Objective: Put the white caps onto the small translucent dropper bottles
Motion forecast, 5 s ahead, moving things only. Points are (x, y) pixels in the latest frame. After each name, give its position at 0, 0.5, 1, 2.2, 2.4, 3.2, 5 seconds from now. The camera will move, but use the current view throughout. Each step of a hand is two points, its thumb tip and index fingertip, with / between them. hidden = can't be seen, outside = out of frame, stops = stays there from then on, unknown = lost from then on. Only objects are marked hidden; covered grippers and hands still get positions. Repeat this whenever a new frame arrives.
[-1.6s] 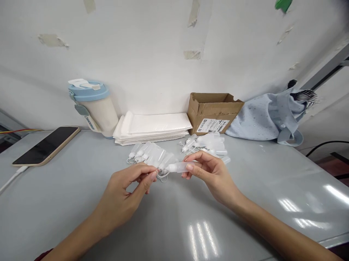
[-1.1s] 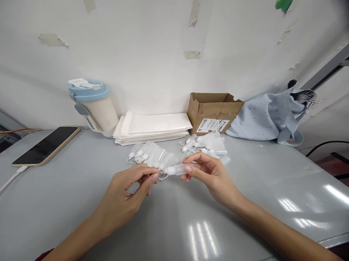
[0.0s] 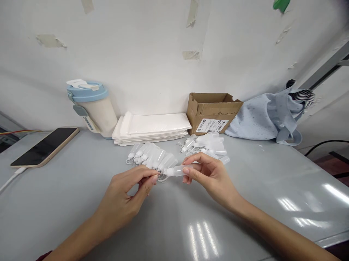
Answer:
small translucent dropper bottle: (176, 171) (176, 174) (177, 177) (176, 175) (177, 176) (178, 172) (169, 165)
left hand: (155, 179)/(159, 183) (157, 181)/(161, 185) (158, 185)/(164, 188) (157, 184)/(161, 189) (158, 185)/(161, 190) (156, 181)/(159, 183) (120, 154)/(124, 157)
right hand: (184, 169)/(186, 167) (181, 173)/(183, 170) (180, 178)/(181, 175) (181, 175)/(174, 175) (180, 176)/(174, 176) (181, 172)/(175, 171) (200, 151)/(186, 148)

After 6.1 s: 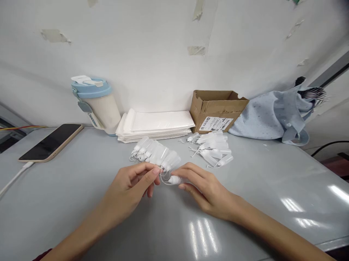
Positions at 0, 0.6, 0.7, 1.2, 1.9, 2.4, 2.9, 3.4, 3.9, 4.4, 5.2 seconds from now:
left hand: (160, 167)/(159, 182) (161, 174)/(160, 187) (162, 174)/(161, 186) (163, 175)/(162, 187) (161, 173)/(159, 187) (162, 173)/(160, 187) (164, 179)/(164, 191) (159, 185)/(168, 185) (161, 187)/(168, 187) (161, 189)/(168, 190) (160, 186)/(167, 186)
right hand: (182, 185)/(169, 177) (183, 183)/(173, 173) (183, 184)/(173, 174) (183, 184)/(173, 174) (182, 185)/(172, 173) (182, 185)/(172, 174) (184, 187)/(172, 177) (186, 188)/(179, 174) (190, 184)/(182, 175) (189, 188)/(180, 178) (190, 184)/(181, 174)

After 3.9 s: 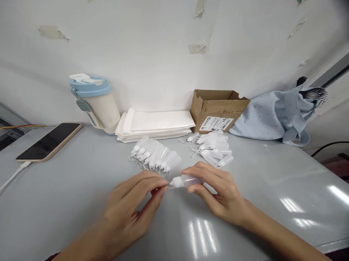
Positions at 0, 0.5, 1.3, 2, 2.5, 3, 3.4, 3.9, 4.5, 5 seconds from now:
small translucent dropper bottle: (185, 181) (185, 185) (185, 181) (181, 179) (150, 145) (149, 146) (149, 146) (149, 146) (149, 146) hidden
small translucent dropper bottle: hidden hidden hidden hidden hidden (210, 155) (208, 156) (195, 166) (194, 179) (193, 175)
small translucent dropper bottle: hidden hidden hidden hidden hidden hidden hidden (184, 164) (180, 175) (177, 174)
left hand: (161, 187)/(168, 188) (161, 190)/(168, 191) (160, 187)/(167, 187) (159, 183)/(166, 184) (143, 155)/(141, 158) (142, 155)/(140, 156) (142, 155)/(141, 156) (157, 172)/(159, 167) (168, 187)/(169, 192) (162, 181)/(166, 184)
right hand: (191, 185)/(182, 176) (190, 190)/(180, 179) (191, 185)/(181, 175) (186, 185)/(179, 173) (204, 152)/(198, 147) (213, 152)/(201, 150) (206, 158)/(205, 157) (194, 165)/(188, 168) (191, 171)/(183, 178) (185, 176)/(182, 176)

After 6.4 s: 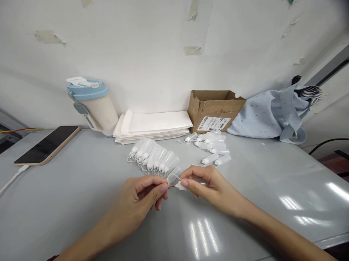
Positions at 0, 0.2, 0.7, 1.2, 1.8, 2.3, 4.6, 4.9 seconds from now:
small translucent dropper bottle: (187, 186) (187, 185) (185, 188) (185, 187) (183, 192) (184, 189) (151, 148) (151, 148)
small translucent dropper bottle: (174, 174) (174, 174) (174, 174) (174, 174) (174, 174) (174, 174) (180, 178) (180, 178)
left hand: (168, 184)/(167, 199) (168, 185)/(167, 202) (169, 189)/(167, 206) (165, 185)/(165, 200) (167, 192)/(166, 208) (168, 194)/(174, 194) (154, 188)/(154, 196) (155, 182)/(155, 195)
right hand: (180, 181)/(180, 189) (180, 181)/(179, 189) (178, 185)/(178, 193) (179, 183)/(178, 191) (178, 187)/(178, 197) (179, 183)/(177, 192) (184, 179)/(176, 179) (185, 178)/(175, 179)

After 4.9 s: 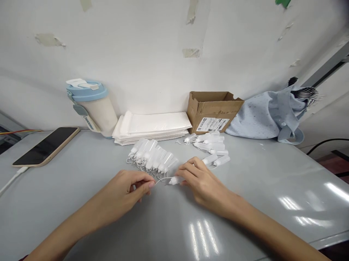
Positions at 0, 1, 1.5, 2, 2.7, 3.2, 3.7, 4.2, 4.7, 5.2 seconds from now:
left hand: (155, 183)/(154, 196) (161, 177)/(161, 188) (161, 178)/(156, 193) (164, 182)/(161, 195) (167, 186)/(162, 201) (166, 186)/(161, 201) (164, 185)/(165, 195) (163, 187)/(160, 204) (159, 185)/(162, 189) (157, 189)/(165, 193)
right hand: (184, 179)/(174, 179) (182, 181)/(174, 176) (182, 181)/(173, 176) (186, 182)/(173, 177) (193, 190)/(170, 181) (191, 188)/(170, 182) (188, 184)/(171, 179) (187, 187)/(171, 183) (188, 181)/(173, 177) (188, 183)/(172, 180)

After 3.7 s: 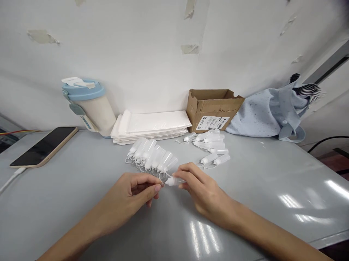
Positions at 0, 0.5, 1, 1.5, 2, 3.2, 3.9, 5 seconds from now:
small translucent dropper bottle: (177, 181) (177, 184) (178, 178) (177, 182) (177, 183) (138, 144) stops
small translucent dropper bottle: (209, 158) (209, 158) (209, 158) (209, 158) (209, 158) (209, 159) (190, 170) (181, 183)
left hand: (163, 185)/(164, 195) (162, 187)/(159, 204) (158, 185)/(161, 190) (156, 189)/(164, 194) (156, 188)/(161, 194) (119, 160)/(122, 168) (154, 176)/(159, 170) (160, 187)/(165, 196)
right hand: (187, 184)/(170, 179) (187, 187)/(170, 183) (187, 181)/(173, 177) (187, 183)/(171, 180) (183, 184)/(171, 179) (219, 161)/(206, 164) (189, 175)/(179, 167) (185, 187)/(172, 181)

